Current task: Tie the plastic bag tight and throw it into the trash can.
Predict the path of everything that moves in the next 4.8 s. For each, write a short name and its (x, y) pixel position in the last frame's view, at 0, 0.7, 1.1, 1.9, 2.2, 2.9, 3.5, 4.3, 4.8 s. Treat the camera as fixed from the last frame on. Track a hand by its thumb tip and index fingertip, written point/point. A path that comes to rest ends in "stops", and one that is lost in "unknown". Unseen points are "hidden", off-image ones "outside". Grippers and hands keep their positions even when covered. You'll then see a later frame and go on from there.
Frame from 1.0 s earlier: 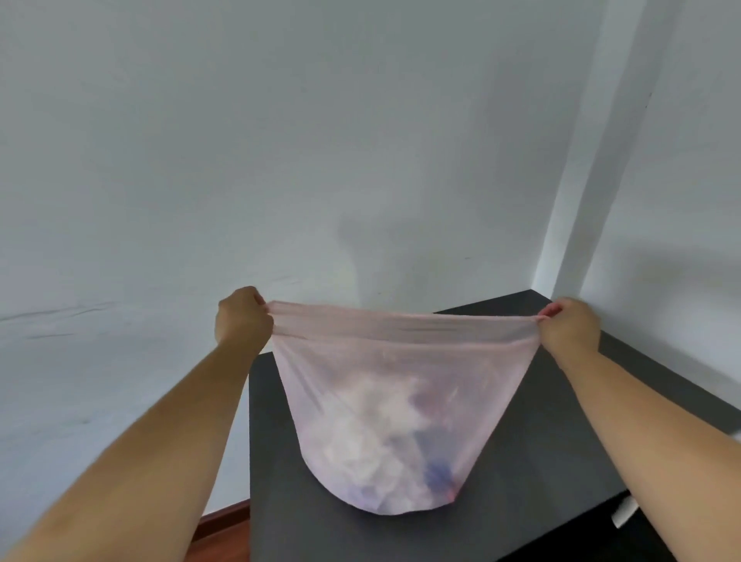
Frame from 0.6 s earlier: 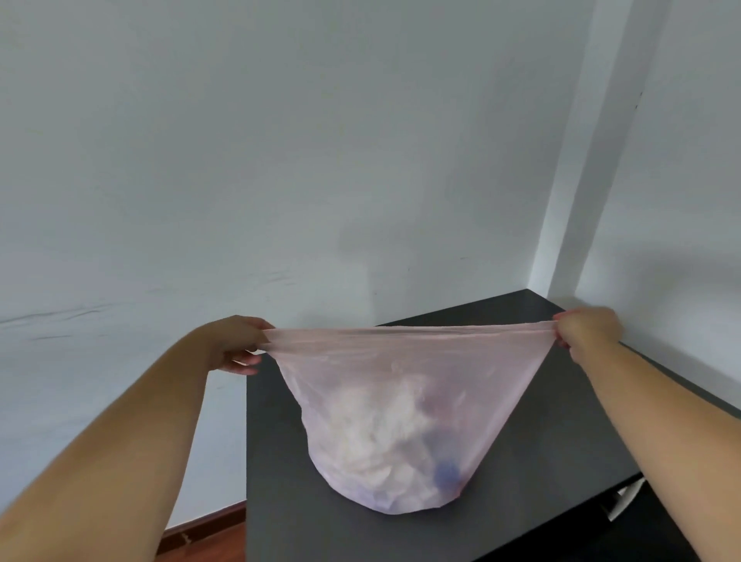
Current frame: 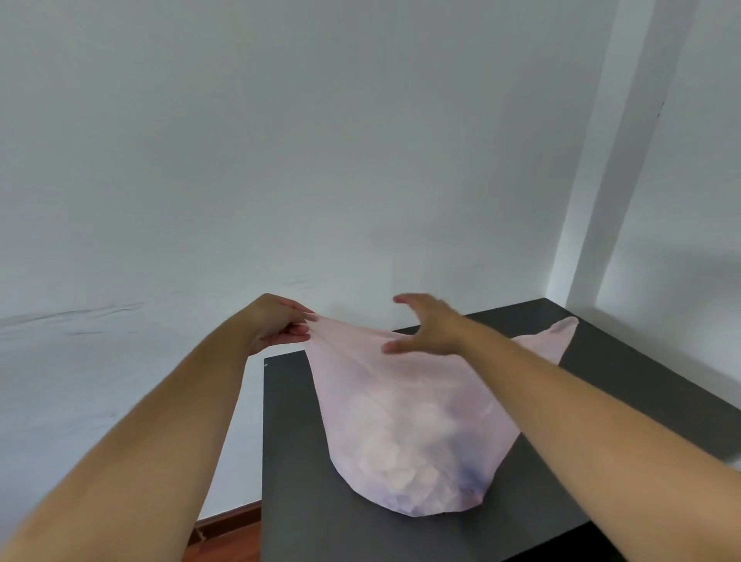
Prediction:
pink plastic bag of trash: (408, 419) (392, 425) (394, 441) (411, 451) (417, 452) (403, 454) (403, 453) (401, 455) (405, 450)
left hand: (305, 323)/(314, 323) (338, 316)/(355, 322) (337, 315)/(341, 341) (376, 361)/(380, 384) (378, 353)/(391, 382) (381, 367)/(391, 382) (389, 386)/(401, 379) (407, 383)/(403, 397) (412, 386)/(419, 373)
right hand: (381, 349)/(393, 301) (382, 360)/(400, 360) (397, 420)/(394, 409) (399, 422)/(400, 398) (468, 345)/(517, 323) (444, 359)/(438, 376) (428, 384)/(428, 380) (434, 405)/(434, 389) (444, 385)/(430, 375)

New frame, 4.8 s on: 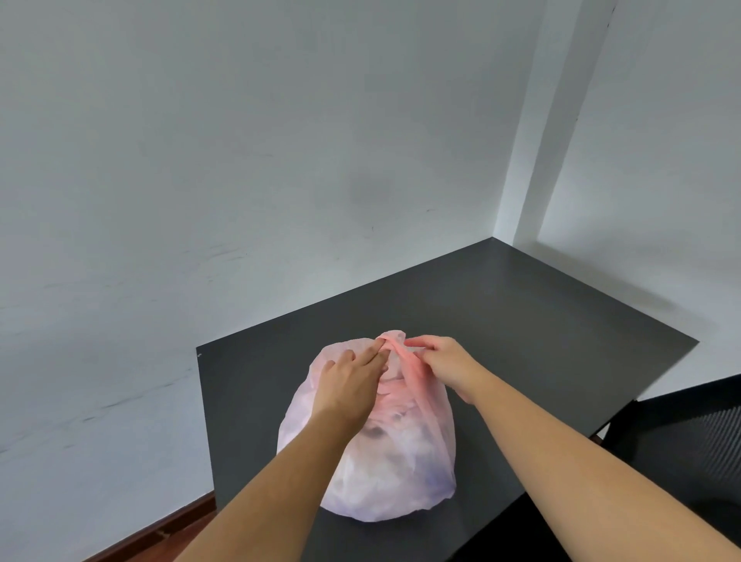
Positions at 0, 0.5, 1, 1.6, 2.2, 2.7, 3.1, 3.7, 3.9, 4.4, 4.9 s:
pink plastic bag of trash: (382, 435) (380, 435) (377, 417) (365, 414) (388, 398) (457, 428) (402, 380) (448, 303) (628, 270) outside outside
left hand: (382, 360)/(387, 342) (376, 337)/(395, 348) (305, 370)/(322, 381) (304, 347)/(313, 359) (381, 275)/(379, 287) (427, 334)/(424, 358) (345, 293)/(364, 315) (388, 217)/(406, 240) (551, 175)/(571, 200) outside outside
right hand: (417, 352)/(400, 342) (415, 326)/(410, 332) (463, 371)/(461, 364) (448, 347)/(447, 355) (385, 311)/(387, 314) (422, 301)/(431, 307) (499, 291)/(487, 307) (549, 240)/(504, 260) outside/(728, 221) unknown

